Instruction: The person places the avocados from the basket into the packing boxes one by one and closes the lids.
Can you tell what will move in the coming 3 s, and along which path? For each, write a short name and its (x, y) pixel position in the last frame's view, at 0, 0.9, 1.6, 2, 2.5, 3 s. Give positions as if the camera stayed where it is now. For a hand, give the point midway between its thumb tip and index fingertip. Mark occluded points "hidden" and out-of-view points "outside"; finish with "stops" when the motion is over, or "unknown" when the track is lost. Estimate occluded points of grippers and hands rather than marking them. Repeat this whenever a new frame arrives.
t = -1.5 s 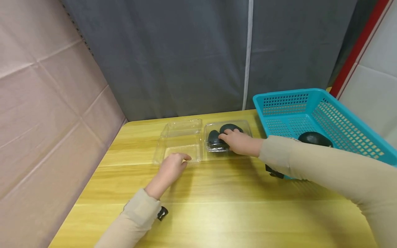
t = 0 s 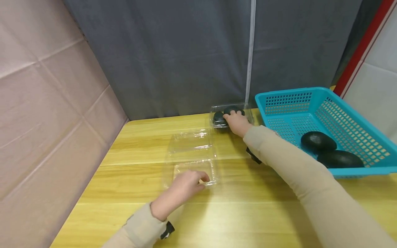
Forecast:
clear plastic clamshell box: (192, 158) (221, 168) (233, 167) (242, 165) stops
left hand: (207, 186) (241, 202) (256, 200) (267, 200) (269, 194) unknown

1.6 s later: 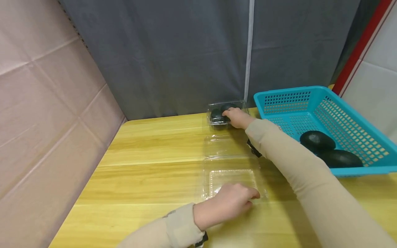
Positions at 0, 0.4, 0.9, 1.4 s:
clear plastic clamshell box: (232, 167) (241, 165) (244, 164) (244, 163)
left hand: (255, 201) (267, 200) (269, 194) unknown

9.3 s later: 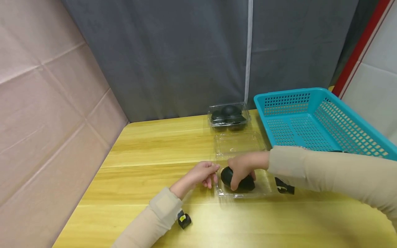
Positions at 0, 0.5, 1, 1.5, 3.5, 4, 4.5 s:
dark green avocado: hidden (339, 155) (339, 155) hidden hidden hidden (330, 145)
right hand: (233, 183) (230, 185) (230, 185) (236, 157) unknown

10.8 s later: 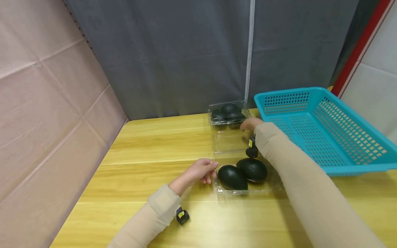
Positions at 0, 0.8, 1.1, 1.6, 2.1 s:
right hand: (243, 128) (240, 128) (241, 126) (245, 125) (246, 120)

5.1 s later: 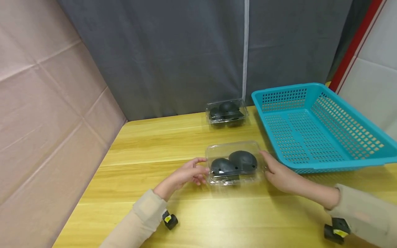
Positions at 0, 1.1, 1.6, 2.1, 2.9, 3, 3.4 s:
clear plastic clamshell box: (234, 164) (231, 154) stops
dark green avocado: (224, 169) (220, 158) stops
dark green avocado: (243, 162) (239, 152) stops
right hand: (263, 161) (259, 162) (258, 159) (259, 159) (252, 183) (249, 175) (237, 161)

